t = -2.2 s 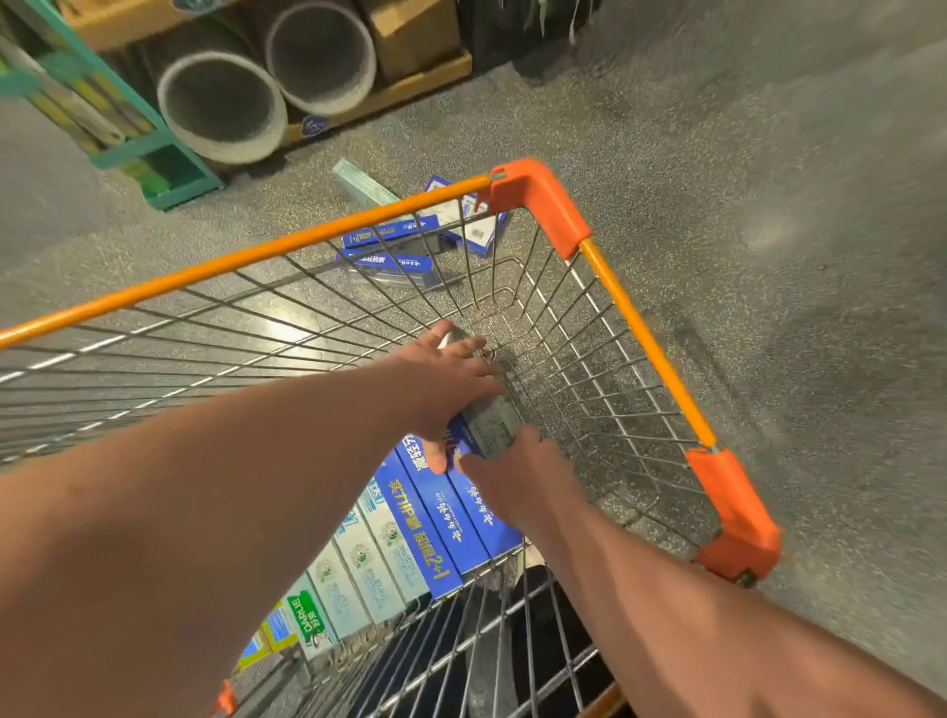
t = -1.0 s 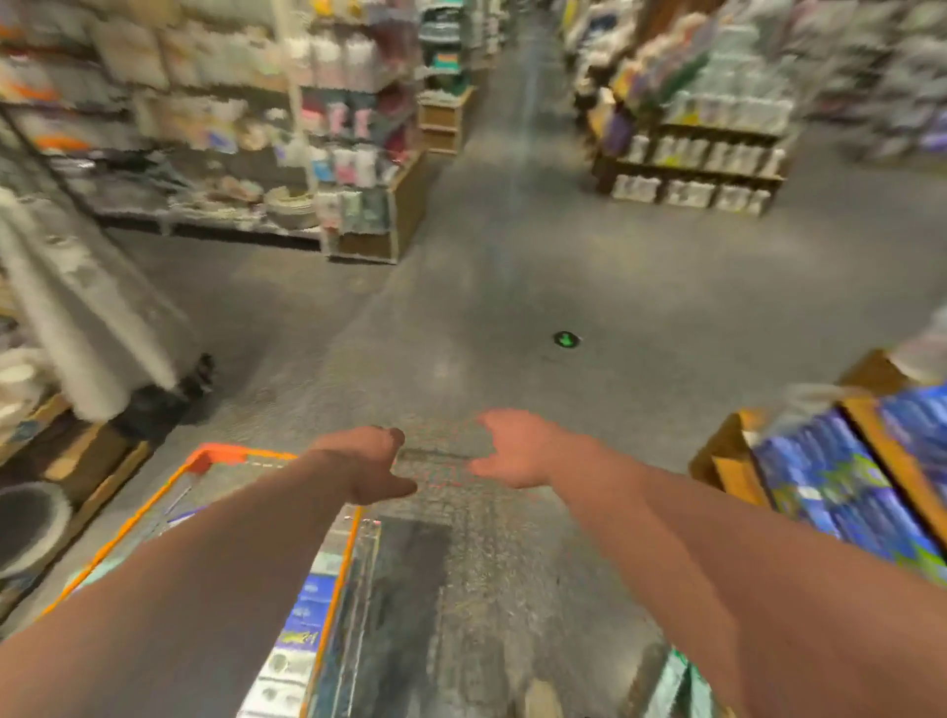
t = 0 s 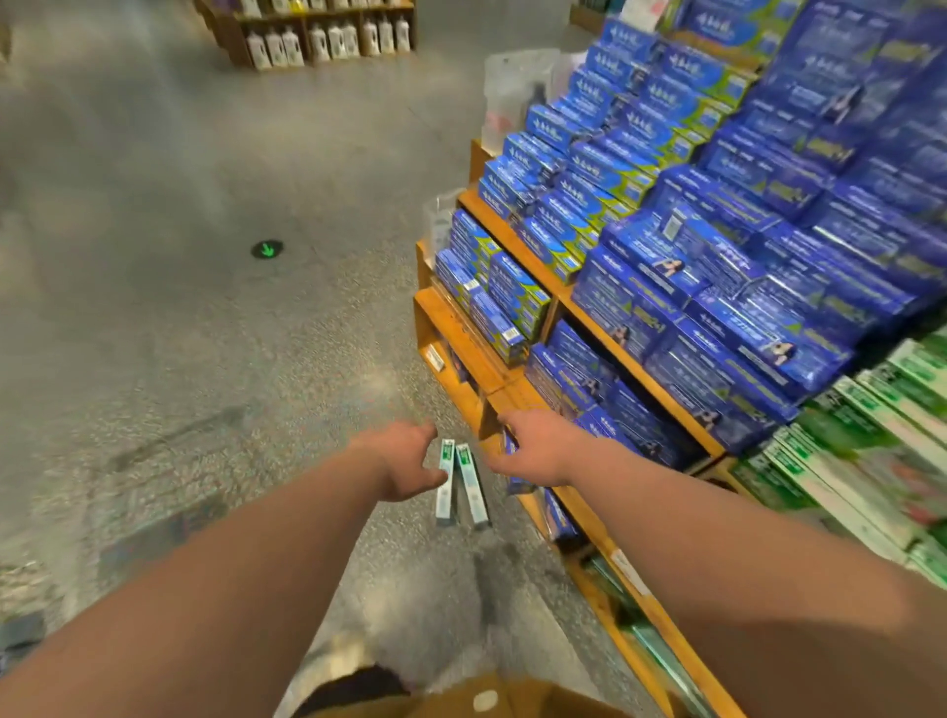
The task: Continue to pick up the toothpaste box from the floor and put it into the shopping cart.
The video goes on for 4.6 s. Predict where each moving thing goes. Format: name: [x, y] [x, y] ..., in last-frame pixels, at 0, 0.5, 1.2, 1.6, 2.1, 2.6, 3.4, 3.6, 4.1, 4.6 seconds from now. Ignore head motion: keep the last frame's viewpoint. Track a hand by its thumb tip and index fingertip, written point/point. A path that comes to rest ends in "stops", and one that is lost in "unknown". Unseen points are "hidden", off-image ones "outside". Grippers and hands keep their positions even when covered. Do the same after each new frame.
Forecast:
pair of light blue Darlie toothpaste boxes: [460, 483] [460, 483] [460, 483] [455, 480] [455, 480] [456, 483] [401, 395] [351, 327] [129, 213] outside
left hand: [448, 471]/[432, 431] [441, 416]/[422, 408] [466, 464]/[433, 462] [478, 491]/[433, 477] [475, 494]/[434, 479] [464, 497]/[432, 480] [390, 417]/[378, 386] [343, 353]/[325, 319] [134, 274]/[68, 219] outside
right hand: [479, 460]/[498, 425] [464, 401]/[470, 373] [465, 445]/[438, 434] [466, 463]/[433, 458] [468, 463]/[437, 464] [467, 468]/[441, 464] [415, 386]/[390, 368] [376, 326]/[349, 300] [198, 228]/[124, 176] outside

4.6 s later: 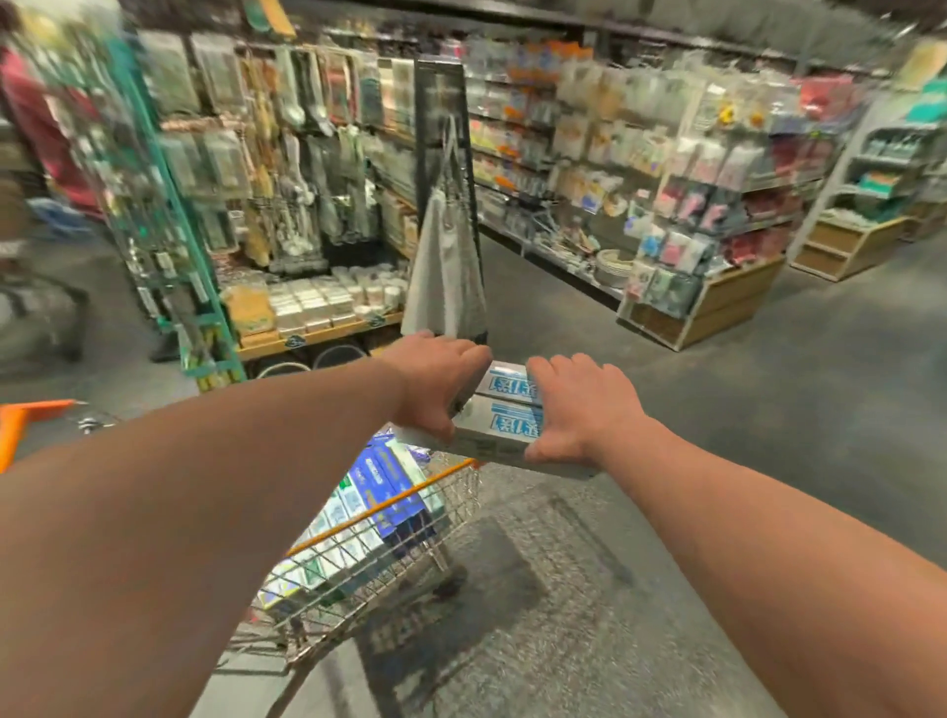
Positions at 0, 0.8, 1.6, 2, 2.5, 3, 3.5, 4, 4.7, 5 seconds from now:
pair of light blue Darlie toothpaste boxes: [507, 407] [431, 373] [428, 417] [435, 443] [436, 463] stops
left hand: [459, 437]/[475, 375] [400, 381]/[428, 354] [408, 413]/[421, 400] [421, 434]/[434, 422] [422, 460]/[443, 444] [428, 463]/[448, 440] [416, 413]/[411, 401] [409, 408]/[402, 388] [507, 341]/[488, 336] [504, 321]/[484, 319]
right hand: [521, 451]/[532, 377] [457, 372]/[456, 376] [426, 433]/[441, 421] [426, 469]/[456, 450] [418, 484]/[461, 460] [423, 481]/[460, 463] [419, 412]/[425, 404] [428, 375]/[428, 365] [529, 325]/[521, 308] [526, 313]/[515, 299]

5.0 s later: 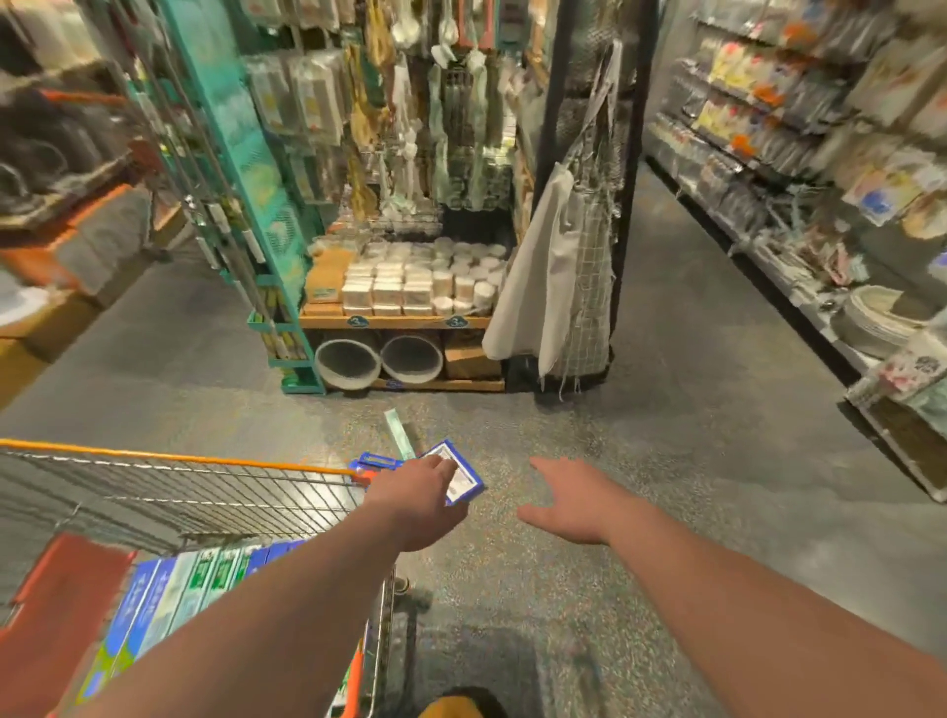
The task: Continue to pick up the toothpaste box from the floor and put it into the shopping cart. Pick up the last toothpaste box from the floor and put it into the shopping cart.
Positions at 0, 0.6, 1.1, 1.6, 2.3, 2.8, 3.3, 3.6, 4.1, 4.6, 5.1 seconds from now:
pair of dark blue toothpaste boxes: [376, 465] [376, 465] [376, 465] [376, 465] [368, 463] [380, 472] [378, 475] [370, 466] [303, 375] [195, 255] [66, 353]
left hand: [467, 503]/[451, 470] [453, 318]/[436, 309] [390, 314]/[370, 326] [347, 368]/[335, 385] [380, 452]/[359, 483] [398, 465]/[370, 489] [394, 472]/[372, 493] [387, 469]/[368, 481] [322, 386]/[292, 395] [222, 289]/[170, 285] [100, 407]/[22, 396]
right hand: [515, 509]/[530, 451] [474, 309]/[475, 284] [405, 296]/[385, 286] [347, 356]/[326, 359] [364, 451]/[345, 474] [377, 460]/[361, 483] [371, 464]/[356, 481] [367, 455]/[350, 467] [324, 353]/[294, 363] [204, 261]/[157, 262] [112, 360]/[29, 355]

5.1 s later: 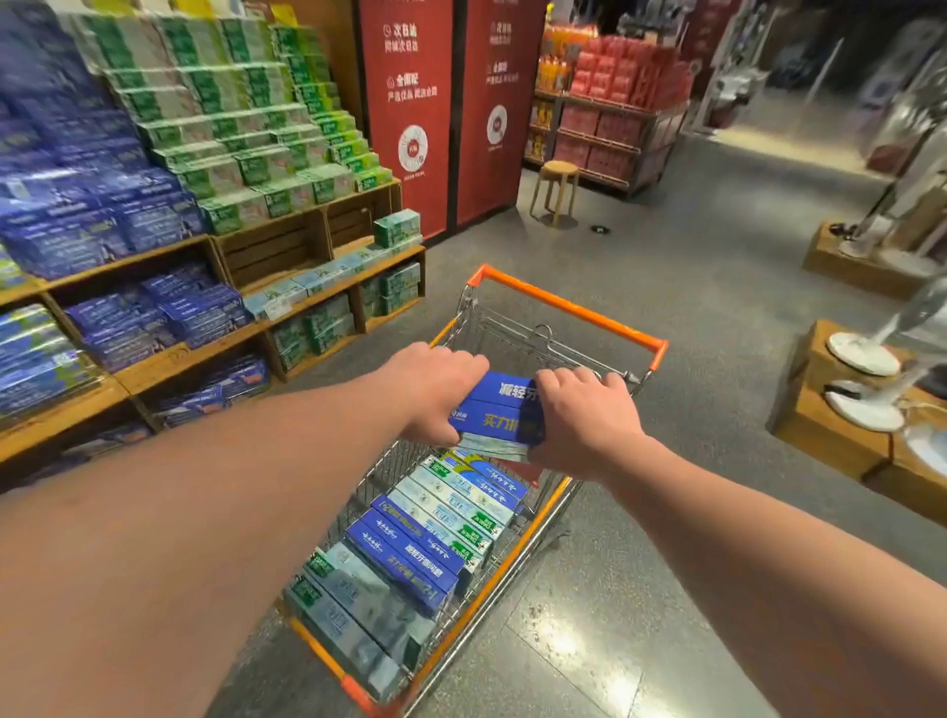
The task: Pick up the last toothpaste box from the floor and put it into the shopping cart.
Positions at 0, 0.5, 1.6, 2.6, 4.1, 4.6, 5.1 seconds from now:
pair of dark blue toothpaste boxes: [502, 410] [487, 401] [489, 441] stops
left hand: [461, 433]/[469, 385] [456, 398]/[470, 374] [463, 441]/[484, 405] [619, 503]/[603, 447] outside outside outside
right hand: [531, 452]/[543, 397] [501, 417]/[516, 388] [490, 450]/[517, 430] [685, 538]/[725, 488] outside outside outside

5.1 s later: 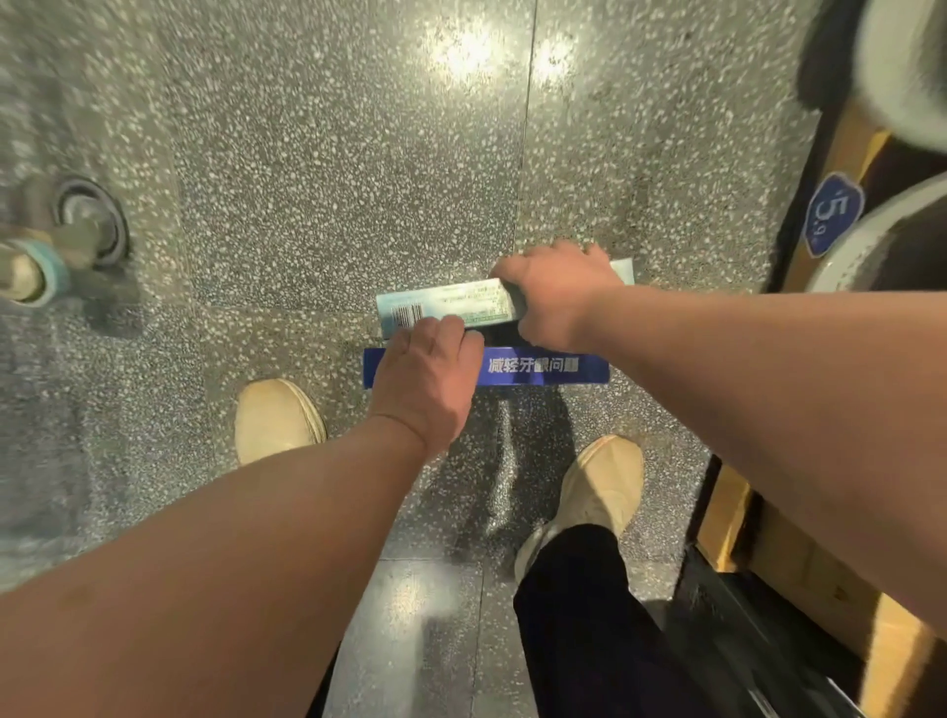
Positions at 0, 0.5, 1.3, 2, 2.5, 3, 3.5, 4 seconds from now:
pale green toothpaste box: [500, 298] [503, 314] [500, 320] hidden hidden hidden hidden hidden
left hand: [454, 369]/[461, 352] [486, 371]/[455, 286] [433, 388]/[454, 293] unknown
right hand: [533, 305]/[495, 276] [508, 400]/[503, 279] [545, 401]/[519, 273] unknown

